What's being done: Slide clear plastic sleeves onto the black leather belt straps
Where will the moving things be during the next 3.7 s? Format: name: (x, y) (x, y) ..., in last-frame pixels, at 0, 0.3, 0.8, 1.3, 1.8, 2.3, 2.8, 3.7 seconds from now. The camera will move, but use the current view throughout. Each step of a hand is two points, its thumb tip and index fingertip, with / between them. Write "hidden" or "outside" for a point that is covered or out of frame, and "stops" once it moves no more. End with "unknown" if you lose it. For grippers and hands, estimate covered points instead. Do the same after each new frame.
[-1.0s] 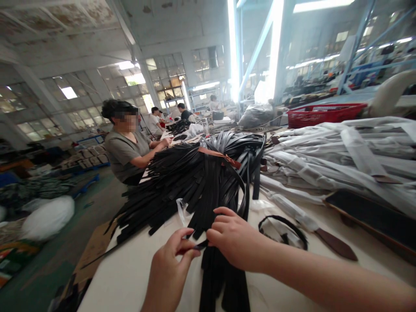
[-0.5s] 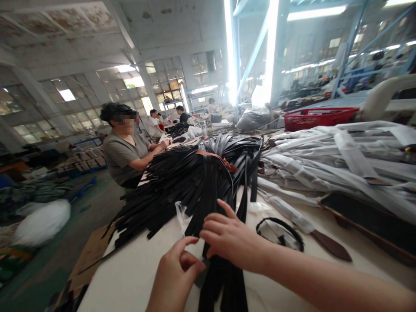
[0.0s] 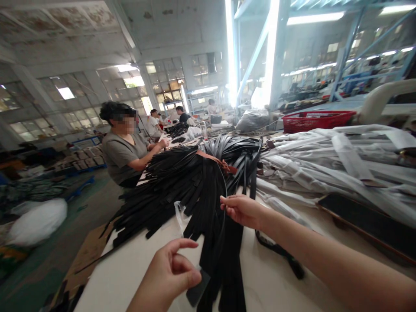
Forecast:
black leather belt strap: (222, 227) (214, 234) (211, 233) (209, 237) (205, 245) (203, 254) (209, 241) (192, 276)
clear plastic sleeve: (196, 292) (199, 286) (198, 282) (197, 281) (195, 288) (187, 310) (197, 288) outside
left hand: (204, 272)/(197, 247) (206, 263)/(198, 245) (206, 256)/(193, 243) (204, 252)/(192, 241) stops
right hand: (219, 198)/(224, 203) (207, 217)/(213, 224) (206, 217)/(204, 228) (203, 226)/(201, 242) (199, 244)/(208, 258) (200, 246)/(200, 252) (205, 220)/(204, 233) (198, 260)/(206, 270)

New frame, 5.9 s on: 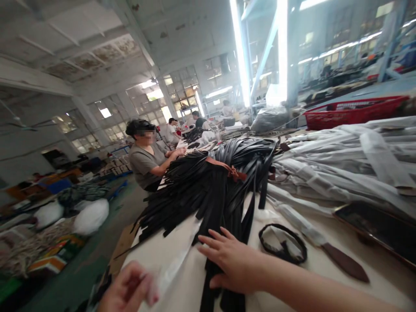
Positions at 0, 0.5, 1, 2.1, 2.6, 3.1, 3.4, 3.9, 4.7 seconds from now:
clear plastic sleeve: hidden hidden (196, 275) (193, 259) (190, 257) (194, 262) (194, 263) (204, 268) (199, 257)
black leather belt strap: hidden hidden hidden (218, 235) (225, 215) (225, 219) (223, 221) (227, 227) (218, 219)
right hand: (212, 287)/(196, 248) (210, 291)/(198, 261) (198, 273)/(197, 272) (216, 250)/(210, 245) (218, 219)/(218, 224) (217, 225)/(219, 229) (217, 224)/(220, 228) (216, 241)/(221, 241) (220, 224)/(224, 227)

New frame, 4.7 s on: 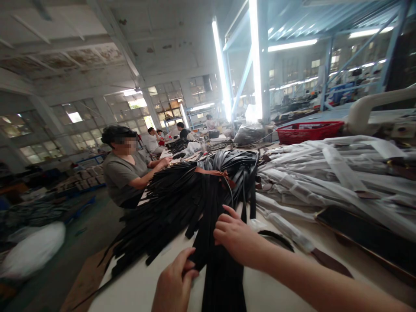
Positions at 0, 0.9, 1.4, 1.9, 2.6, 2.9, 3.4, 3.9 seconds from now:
clear plastic sleeve: (190, 286) outside outside outside outside outside hidden outside
black leather belt strap: (213, 236) (209, 279) (215, 290) (183, 310) outside outside outside (195, 308)
left hand: (191, 271)/(195, 250) outside/(206, 288) outside unknown
right hand: (216, 241)/(221, 244) (211, 260)/(216, 265) (205, 299)/(212, 294) outside (223, 310)/(192, 309) outside (214, 307)/(223, 306) (214, 295)/(219, 300)

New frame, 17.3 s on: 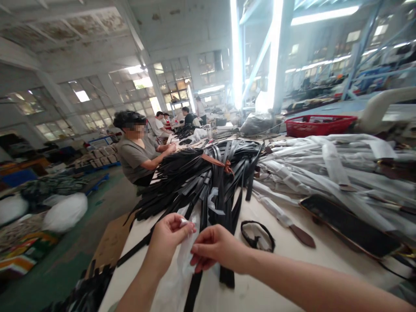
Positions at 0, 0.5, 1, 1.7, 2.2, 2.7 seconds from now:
bunch of clear plastic sleeves: (177, 269) (183, 268) (180, 272) (187, 272) (186, 263) (183, 249)
left hand: (196, 224)/(188, 224) (196, 238)/(185, 219) (189, 237)/(181, 232) unknown
right hand: (190, 250)/(193, 260) (183, 256)/(183, 263) (183, 255)/(187, 265) (201, 294)/(205, 297) (211, 201)/(206, 201) (209, 198)/(204, 199)

